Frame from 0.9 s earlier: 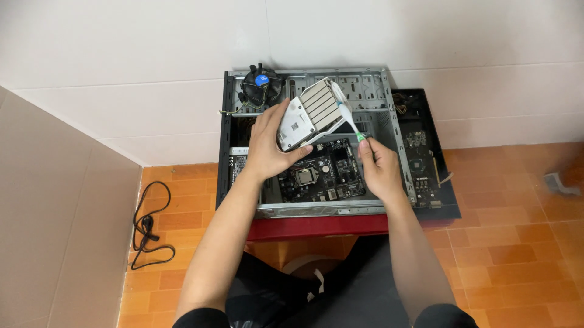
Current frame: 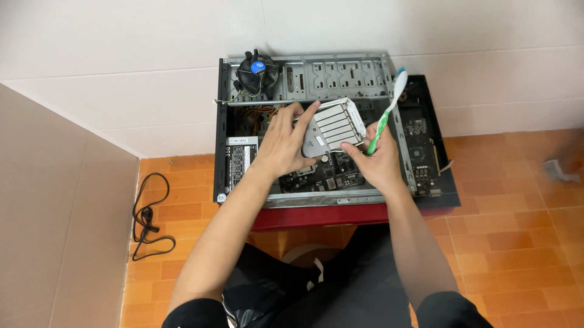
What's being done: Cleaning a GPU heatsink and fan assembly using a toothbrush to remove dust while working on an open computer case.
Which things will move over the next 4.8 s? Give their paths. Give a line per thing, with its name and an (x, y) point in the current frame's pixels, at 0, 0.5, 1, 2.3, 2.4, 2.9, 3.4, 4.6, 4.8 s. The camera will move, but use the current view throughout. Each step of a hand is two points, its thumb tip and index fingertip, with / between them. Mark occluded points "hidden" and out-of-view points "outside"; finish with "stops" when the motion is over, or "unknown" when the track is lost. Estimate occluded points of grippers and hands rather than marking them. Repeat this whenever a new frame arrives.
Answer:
white GPU heatsink and fan assembly: (332, 128) (331, 136) (326, 137) (305, 119) stops
green and white toothbrush: (387, 111) (376, 123) (366, 116) (344, 128) (345, 126) (341, 129) (342, 127) (339, 131) (329, 138)
left hand: (315, 158)/(316, 102) (327, 150)/(324, 113) (319, 147)/(321, 130) (303, 129)/(297, 116) stops
right hand: (343, 144)/(369, 142) (342, 145)/(366, 147) (339, 142)/(360, 144) (350, 136)/(355, 159) (352, 133)/(358, 161) (347, 138)/(348, 157) (349, 138)/(352, 159) (344, 141)/(348, 160) (337, 145)/(348, 167)

